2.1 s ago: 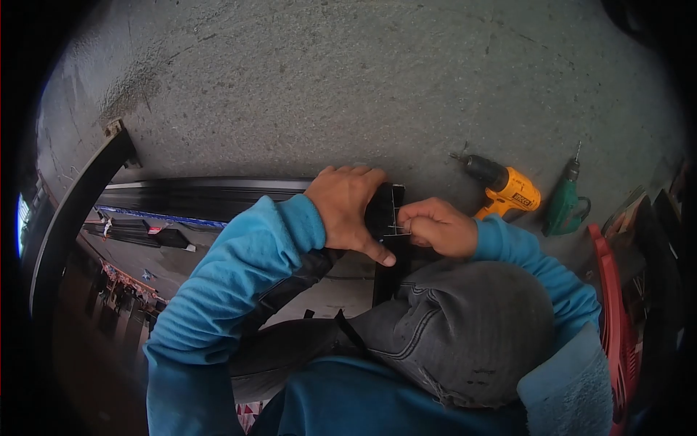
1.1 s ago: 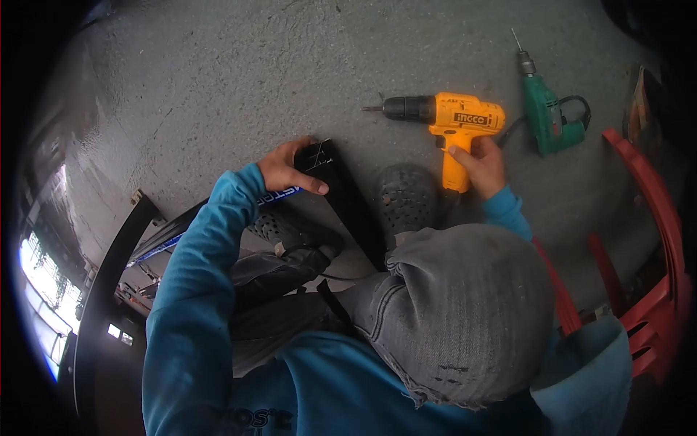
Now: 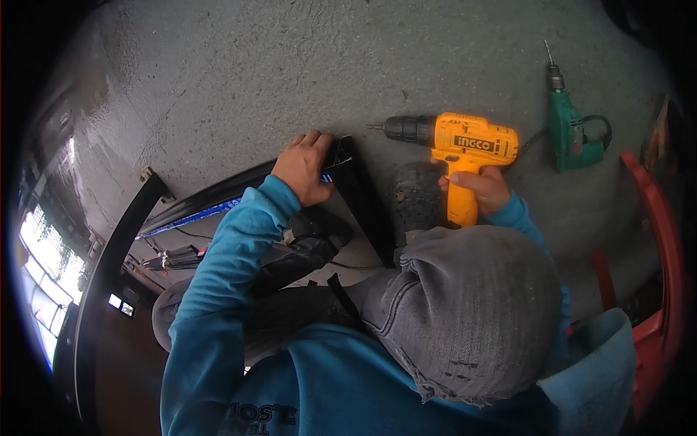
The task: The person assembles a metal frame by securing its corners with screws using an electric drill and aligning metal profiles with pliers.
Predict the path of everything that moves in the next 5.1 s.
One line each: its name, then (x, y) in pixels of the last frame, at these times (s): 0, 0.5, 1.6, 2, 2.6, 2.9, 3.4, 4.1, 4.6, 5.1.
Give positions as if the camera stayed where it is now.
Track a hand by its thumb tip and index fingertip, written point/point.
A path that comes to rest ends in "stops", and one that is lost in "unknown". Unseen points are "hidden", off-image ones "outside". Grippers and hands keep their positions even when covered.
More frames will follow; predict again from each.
left hand: (325, 179)/(330, 138) (328, 184)/(345, 140) (325, 179)/(349, 151) (326, 179)/(348, 146) (326, 179)/(347, 158) (326, 178)/(346, 158) (326, 178)/(345, 157) (326, 180)/(346, 156) (325, 180)/(344, 156) (319, 182)/(320, 138)

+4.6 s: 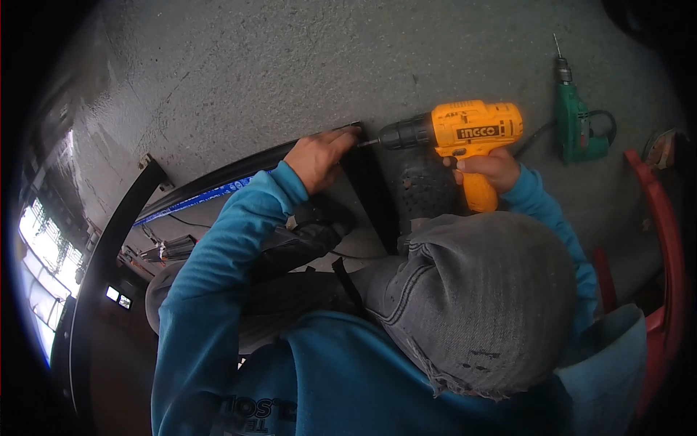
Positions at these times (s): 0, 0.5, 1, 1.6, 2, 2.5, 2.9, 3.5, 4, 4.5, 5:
yellow electric drill: (467, 131) (465, 139) (471, 131) (469, 130) (468, 137) (464, 131) (464, 133) (454, 134) (422, 166) (426, 177) (425, 175)
black metal frame: (242, 174) (229, 175) (230, 174) (233, 171) (234, 167) (238, 166) (237, 167) (249, 197) (289, 173) (290, 180) (286, 179)
left hand: (332, 163)/(352, 139) (325, 165)/(328, 120) (318, 175)/(323, 132) (315, 174)/(322, 131) (317, 172)/(322, 131) (316, 172)/(322, 128) (315, 174)/(322, 131) (315, 201)/(317, 152) (282, 206)/(291, 161) (281, 211)/(292, 167) (280, 212)/(291, 167)
right hand: (460, 165)/(445, 147) (457, 171)/(443, 147) (460, 169)/(448, 148) (459, 163)/(448, 145) (455, 168)/(445, 152) (453, 161)/(442, 148) (454, 168)/(439, 148) (446, 172)/(429, 148) (406, 214)/(391, 177) (410, 222)/(390, 195) (409, 219)/(390, 198)

